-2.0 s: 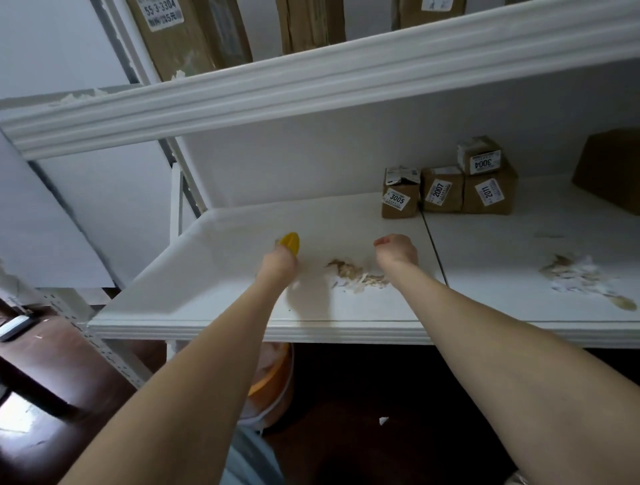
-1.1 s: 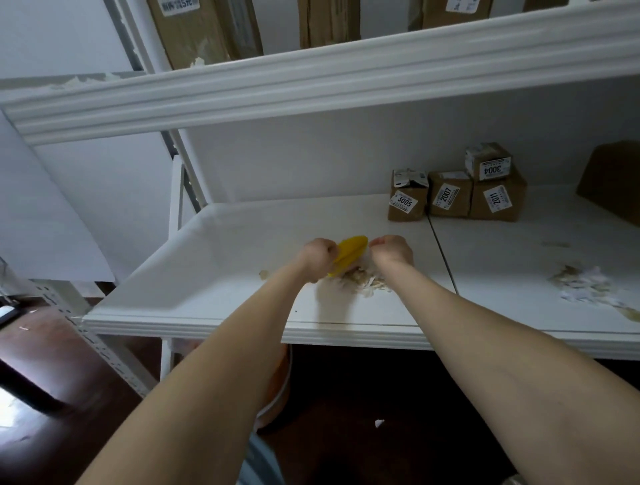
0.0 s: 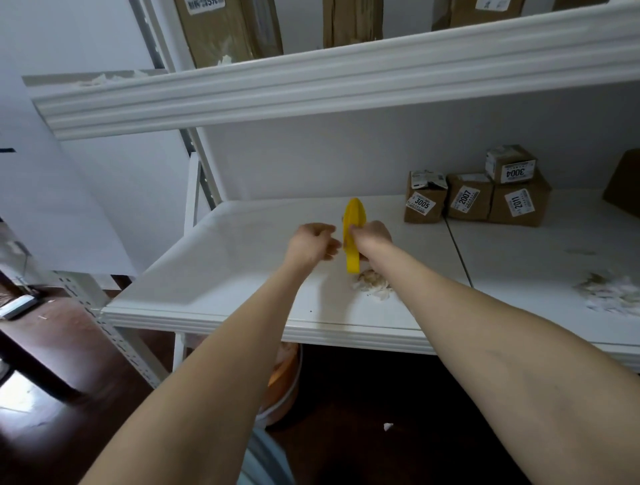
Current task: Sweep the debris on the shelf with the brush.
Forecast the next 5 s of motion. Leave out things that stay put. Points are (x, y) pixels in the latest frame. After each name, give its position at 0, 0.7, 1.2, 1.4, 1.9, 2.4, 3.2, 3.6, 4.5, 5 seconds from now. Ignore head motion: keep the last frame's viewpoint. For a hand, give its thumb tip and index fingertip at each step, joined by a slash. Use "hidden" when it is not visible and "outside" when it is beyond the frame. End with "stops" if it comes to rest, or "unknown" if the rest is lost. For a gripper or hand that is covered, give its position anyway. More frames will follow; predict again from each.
yellow scrub brush: (353, 232) (324, 248) (320, 248) (319, 249) (328, 245) (409, 225) (395, 228) (302, 222) (255, 251) (321, 250)
left hand: (326, 235)/(334, 233) (273, 271)/(271, 272) (276, 272)/(270, 269) (275, 272)/(268, 269) (281, 243)/(287, 247) (376, 268)/(379, 271) (369, 236)/(373, 244) (301, 227)/(308, 234) (260, 263)/(255, 264) (316, 259)/(313, 264)
right hand: (348, 225)/(353, 236) (331, 231)/(335, 244) (331, 232)/(333, 245) (331, 233)/(332, 246) (329, 226)/(335, 248) (417, 209)/(415, 222) (404, 216)/(395, 230) (347, 232)/(339, 222) (377, 235)/(367, 235) (385, 237)/(378, 237)

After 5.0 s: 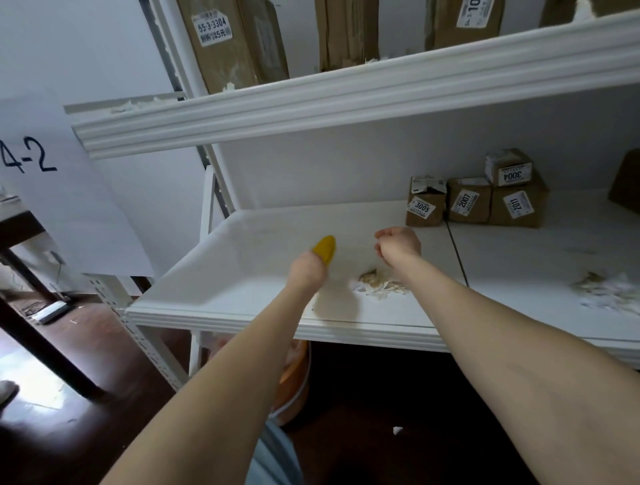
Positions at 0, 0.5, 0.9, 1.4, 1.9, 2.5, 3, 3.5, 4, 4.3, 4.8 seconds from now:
yellow scrub brush: (322, 252) (348, 260) (278, 258) (279, 245) (344, 242) (350, 242) (386, 251) (355, 258) (336, 261) (365, 235) (403, 232)
left hand: (317, 261)/(315, 265) (353, 276)/(356, 287) (284, 263)/(279, 260) (280, 246)/(272, 256) (334, 243)/(333, 254) (337, 243)/(339, 258) (373, 247)/(374, 260) (359, 260)/(348, 268) (333, 278)/(332, 268) (362, 244)/(352, 249) (390, 230)/(388, 245)
right hand: (383, 240)/(375, 239) (396, 235)/(388, 237) (410, 235)/(400, 238) (382, 239)/(373, 238) (387, 239)/(377, 235) (412, 236)/(402, 235) (428, 241)/(421, 244) (420, 251)/(413, 251) (419, 254)/(411, 254) (434, 248)/(425, 247) (448, 242)/(443, 243)

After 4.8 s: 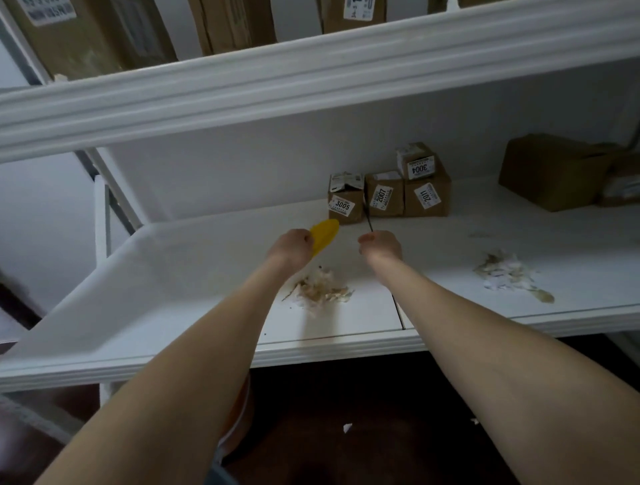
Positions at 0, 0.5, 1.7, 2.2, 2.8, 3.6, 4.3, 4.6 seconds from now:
yellow scrub brush: (321, 236) (376, 240) (376, 259) stops
left hand: (307, 236)/(307, 251) (379, 256)/(372, 226) outside/(637, 284) outside (592, 240)/(587, 233) (596, 243)/(595, 232) (567, 214)/(560, 216) (530, 211)/(531, 213)
right hand: (367, 240)/(363, 242) (407, 252)/(407, 239) outside outside outside outside (576, 226)/(581, 229) (541, 210)/(540, 218)

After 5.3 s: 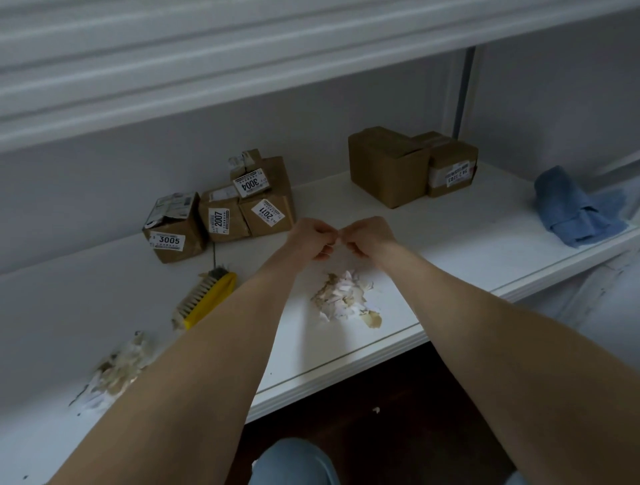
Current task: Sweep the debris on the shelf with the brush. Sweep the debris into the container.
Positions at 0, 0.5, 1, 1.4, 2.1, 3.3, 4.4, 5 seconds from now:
translucent plastic container: (529, 440) (529, 440) (529, 440) (529, 440) (529, 440) (529, 440) (529, 440) (581, 455)
left hand: (335, 236)/(338, 235) (323, 249)/(312, 245) (305, 249)/(304, 245) (320, 246)/(310, 253) (317, 233)/(322, 238) (431, 286)/(433, 291) (591, 419)/(589, 426) (579, 463)/(571, 470)
right hand: (338, 235)/(341, 238) (361, 240)/(361, 237) (361, 240)/(359, 241) (363, 239)/(361, 243) (360, 237)/(360, 243) (446, 294)/(442, 292) (599, 431)/(592, 430) (579, 462)/(581, 477)

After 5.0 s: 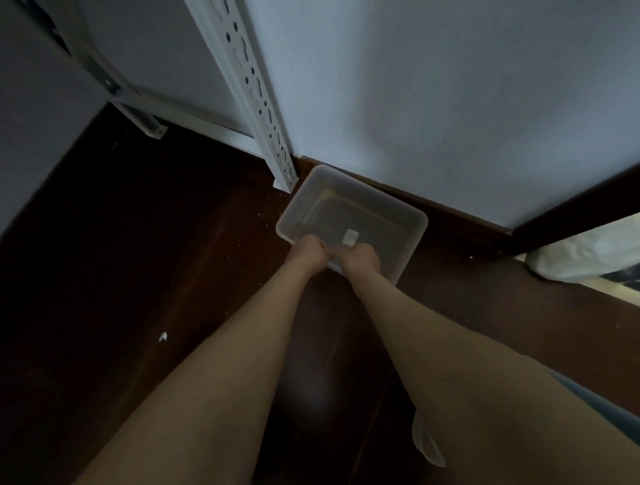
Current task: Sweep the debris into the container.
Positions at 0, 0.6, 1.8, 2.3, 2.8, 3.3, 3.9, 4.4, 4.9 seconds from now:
translucent plastic container: (352, 225) (315, 293) (291, 303) (94, 410) hidden hidden hidden hidden hidden
left hand: (332, 249)/(329, 261) (280, 283)/(280, 290) (224, 310)/(229, 318) (67, 353)/(91, 358) outside outside unknown
right hand: (330, 248)/(342, 256) (325, 277)/(330, 282) (277, 293)/(281, 295) (170, 375)/(188, 362) outside outside outside outside outside

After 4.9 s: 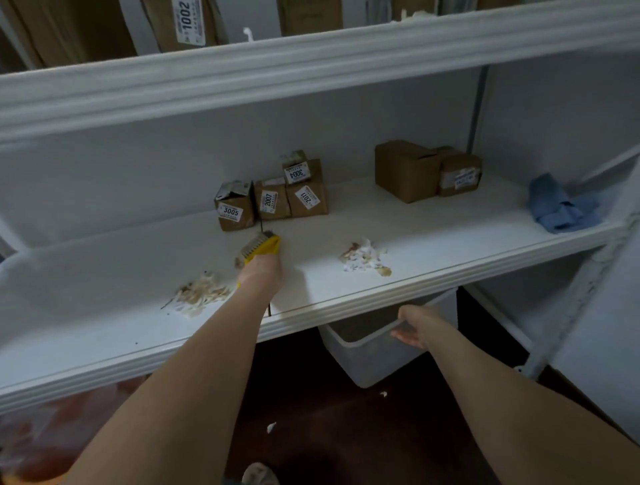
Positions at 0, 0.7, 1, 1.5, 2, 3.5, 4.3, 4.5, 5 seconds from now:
yellow scrub brush: (260, 250) (341, 227) (370, 240) (317, 242) (324, 241) (339, 240) (369, 246) (393, 255) (404, 261)
translucent plastic container: (385, 337) (396, 331) (399, 327) (413, 330) (406, 338) (405, 338) (404, 339) (405, 338) (411, 342)
pile of white paper scraps: (364, 258) (364, 258) (372, 258) (395, 270) (395, 270) (395, 270) (405, 279) (416, 290) (430, 293)
left hand: (265, 271)/(265, 268) (340, 228)/(333, 225) (356, 236)/(354, 244) (306, 257)/(305, 259) (324, 265)/(322, 275) (331, 250)/(326, 253) (359, 255)/(355, 262) (376, 253)/(373, 266) (391, 260)/(384, 274)
right hand: (398, 323)/(400, 317) (415, 312)/(413, 308) (413, 311)/(410, 308) (425, 324)/(426, 320) (427, 348)/(430, 349) (422, 324)/(422, 324) stops

